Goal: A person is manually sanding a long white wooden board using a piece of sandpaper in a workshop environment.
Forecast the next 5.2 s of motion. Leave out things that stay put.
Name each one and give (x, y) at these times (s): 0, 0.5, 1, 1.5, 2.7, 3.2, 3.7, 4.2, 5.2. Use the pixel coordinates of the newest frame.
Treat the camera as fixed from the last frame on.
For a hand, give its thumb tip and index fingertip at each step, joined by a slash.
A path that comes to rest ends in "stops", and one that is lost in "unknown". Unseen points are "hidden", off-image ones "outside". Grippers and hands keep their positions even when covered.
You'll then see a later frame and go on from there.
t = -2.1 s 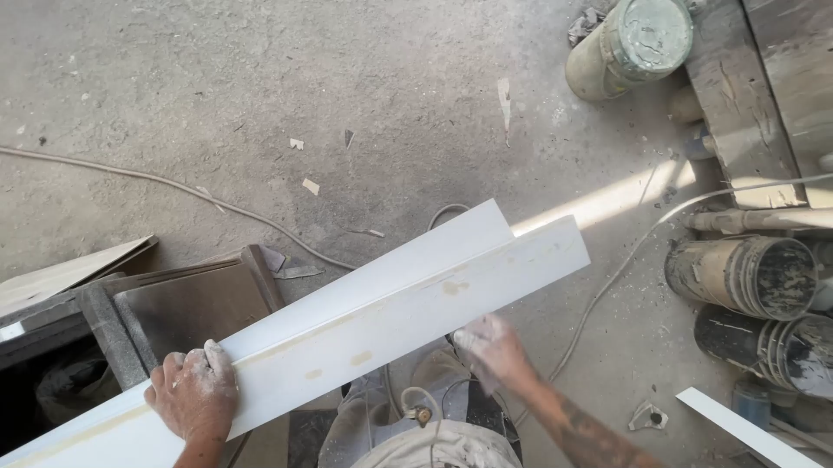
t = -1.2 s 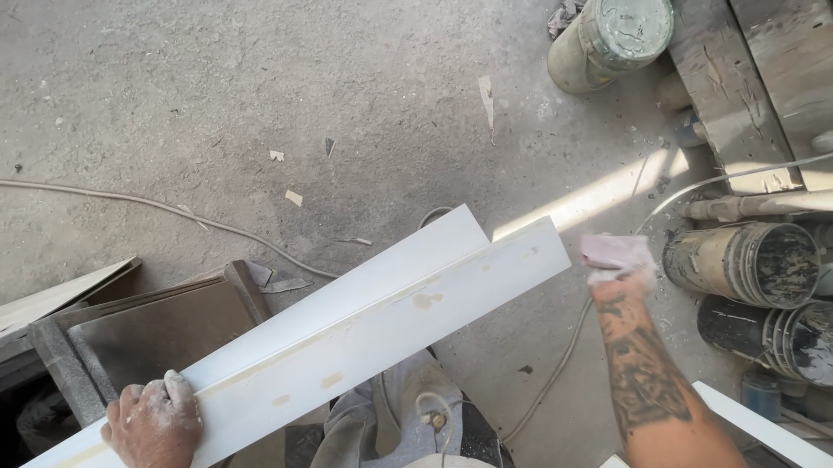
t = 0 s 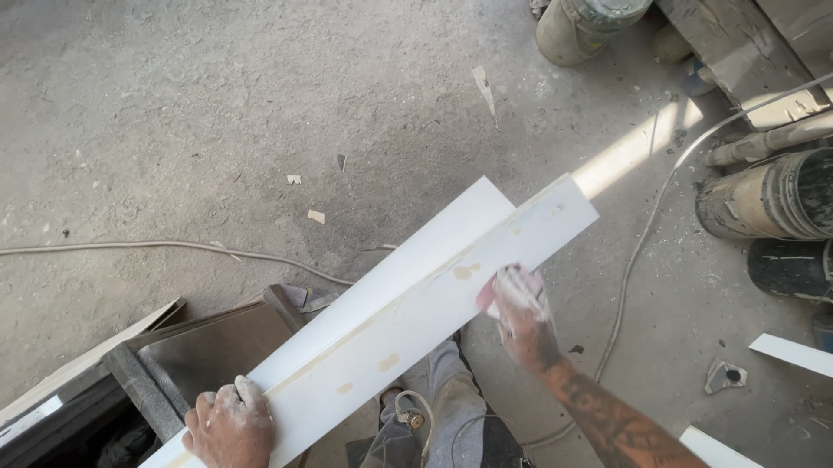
folded pink sandpaper: (505, 289) (508, 278) (540, 234) (538, 263) (531, 239) (521, 248) (499, 276) (510, 265) (468, 284)
right hand: (500, 299)/(495, 281) (495, 307)/(488, 276) (518, 245)/(515, 226) (521, 283)/(521, 255) (520, 254)/(509, 237) (506, 267)/(504, 242) (481, 299)/(469, 286) (488, 285)/(478, 266) (461, 308)/(438, 297)

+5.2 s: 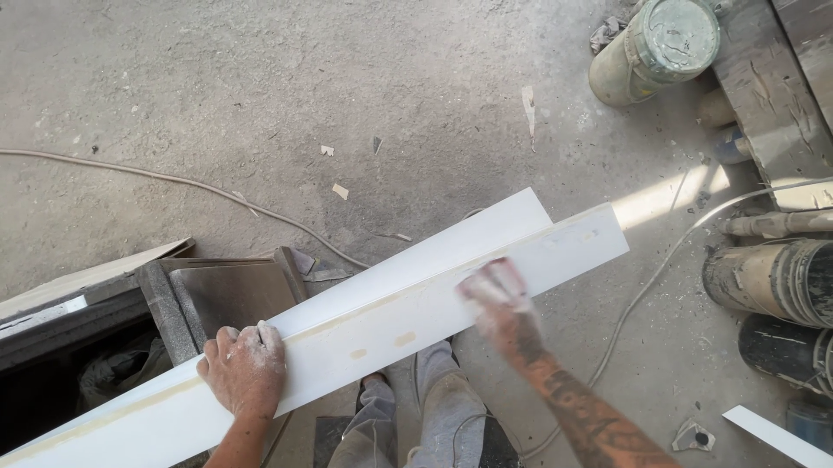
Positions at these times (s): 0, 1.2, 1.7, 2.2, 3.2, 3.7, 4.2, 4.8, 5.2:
folded pink sandpaper: (495, 282) (497, 266) (557, 238) (444, 284) (438, 304) (453, 310) (451, 322) (552, 283) (457, 321)
left hand: (259, 327)/(262, 344) (257, 328)/(263, 348) (256, 327)/(259, 347) (257, 324)/(258, 341) (257, 326)/(259, 343) (257, 325)/(259, 344) (254, 325)/(258, 345) (252, 328)/(252, 341) (244, 322)/(255, 325)
right hand: (483, 304)/(464, 287) (478, 285)/(466, 275) (536, 252)/(525, 242) (435, 303)/(412, 302) (425, 321)/(407, 320) (435, 338)/(427, 321) (433, 348)/(426, 334) (533, 295)/(538, 275) (435, 342)/(429, 321)

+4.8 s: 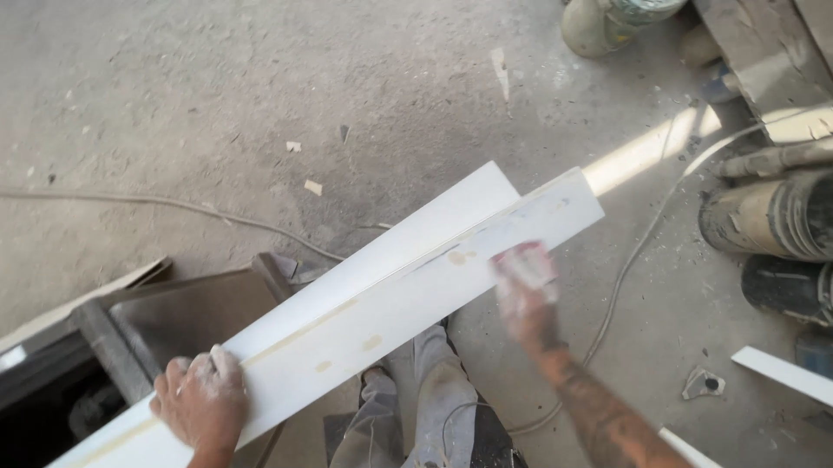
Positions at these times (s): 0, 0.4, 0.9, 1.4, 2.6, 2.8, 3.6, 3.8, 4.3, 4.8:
folded pink sandpaper: (522, 263) (423, 318) (431, 272) (535, 216) (538, 201) (574, 189) (556, 197) (572, 191) (565, 193) (482, 246)
left hand: (214, 352)/(219, 364) (205, 347)/(215, 349) (221, 363)/(215, 348) (211, 357)/(216, 372) (218, 372)/(213, 350) (209, 355)/(215, 365) (211, 351)/(220, 363) (214, 350)/(221, 361) (209, 356)/(214, 368) (216, 346)/(221, 358)
right hand: (503, 278)/(506, 256) (401, 344)/(392, 322) (415, 302)/(389, 272) (508, 224)/(505, 197) (524, 228)/(513, 201) (553, 198)/(543, 170) (533, 213)/(530, 196) (552, 187)/(548, 185) (543, 182)/(545, 175) (459, 263)/(450, 239)

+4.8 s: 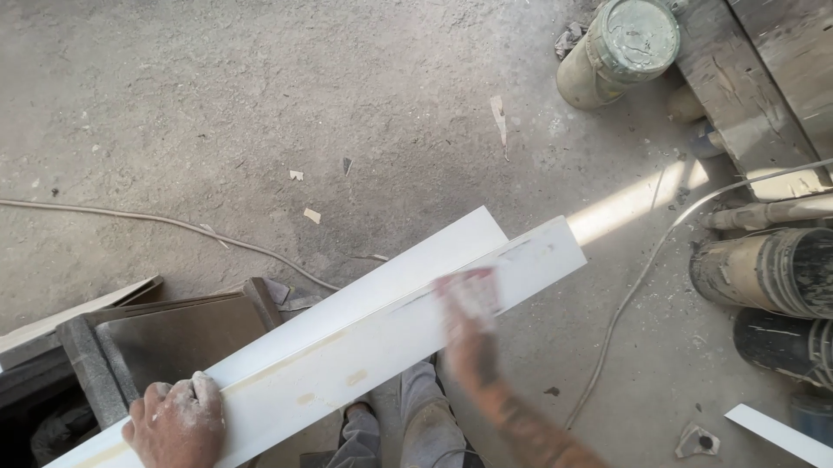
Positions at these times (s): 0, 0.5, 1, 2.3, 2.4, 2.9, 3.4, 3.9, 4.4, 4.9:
folded pink sandpaper: (470, 290) (523, 274) (476, 299) (643, 460) (620, 427) (490, 326) (469, 333) (478, 332) (469, 336) (485, 335)
left hand: (195, 375)/(198, 387) (191, 377)/(198, 391) (191, 377)/(202, 393) (577, 363)/(571, 330) (562, 408)/(530, 423) (179, 452)/(194, 416) (199, 435)/outside (188, 429)/(186, 453) (186, 431)/(180, 461) (182, 433)/(181, 467)
right hand: (447, 305)/(439, 281) (497, 291)/(496, 270) (469, 320)/(441, 296) (619, 437)/(625, 420) (588, 423)/(601, 409) (480, 292)/(492, 293) (470, 299)/(469, 297) (475, 311)/(481, 297) (466, 293)/(466, 300) (478, 298)/(488, 294)

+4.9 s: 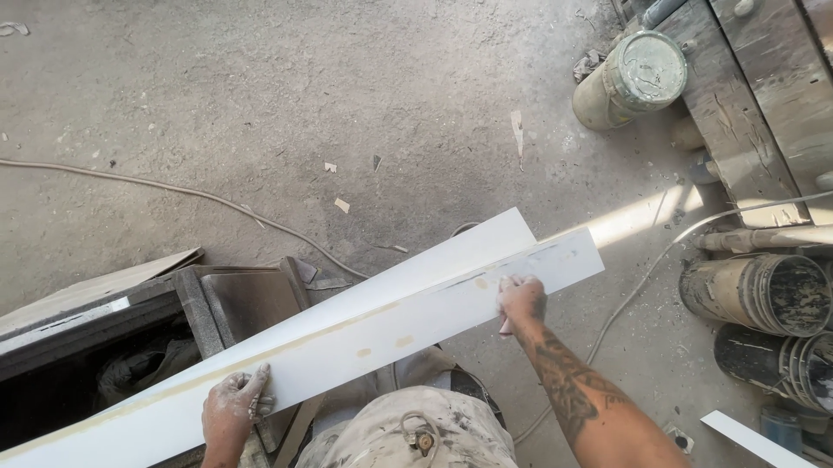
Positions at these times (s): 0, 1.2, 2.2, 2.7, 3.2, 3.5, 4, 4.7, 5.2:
folded pink sandpaper: (506, 313) (508, 311) (499, 317) (494, 324) (492, 325) (484, 321) (494, 322) stops
left hand: (267, 366)/(266, 393) (265, 367)/(266, 398) (282, 374)/(272, 407) (278, 374)/(271, 407) (276, 373)/(272, 409) (274, 371)/(274, 408) (273, 402)/(275, 373) (280, 376)/(275, 407) (278, 375)/(275, 408)
right hand: (504, 282)/(511, 281) (501, 276)/(505, 277) (478, 290)/(478, 289) (468, 295)/(474, 287) (477, 289)/(487, 291) (462, 289)/(467, 287) (475, 288)/(479, 286) (484, 281)/(488, 280) (482, 280)/(486, 280)

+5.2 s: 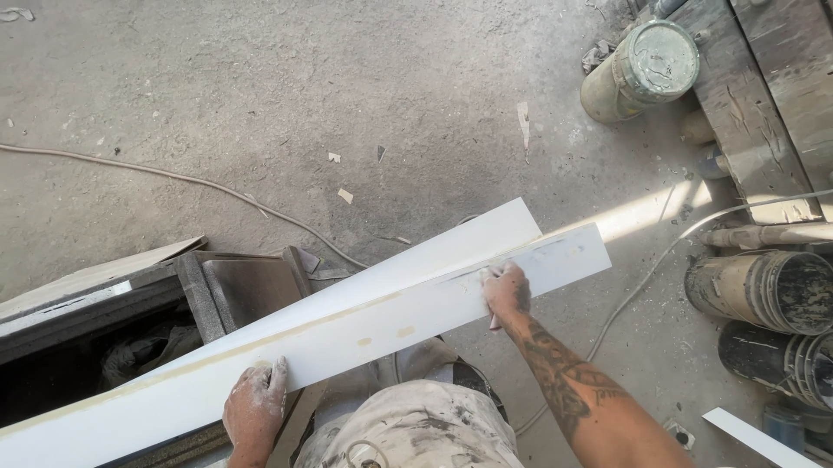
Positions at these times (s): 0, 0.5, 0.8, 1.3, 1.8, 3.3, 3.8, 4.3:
folded pink sandpaper: (493, 311) (495, 310) (493, 314) (498, 313) (509, 316) (534, 288) (466, 287) (451, 297)
left hand: (279, 362)/(275, 395) (280, 362)/(277, 396) (279, 363)/(278, 395) (287, 363)/(282, 392) (281, 358)/(275, 396) (278, 388)/(289, 364) (273, 366)/(258, 397) (258, 390)/(271, 361)
right hand: (485, 271)/(490, 272) (489, 270)/(493, 273) (474, 274)/(478, 276) (483, 272)/(488, 275) (484, 281)/(491, 285) (535, 275)/(531, 261) (491, 293)/(446, 300) (448, 294)/(456, 292)

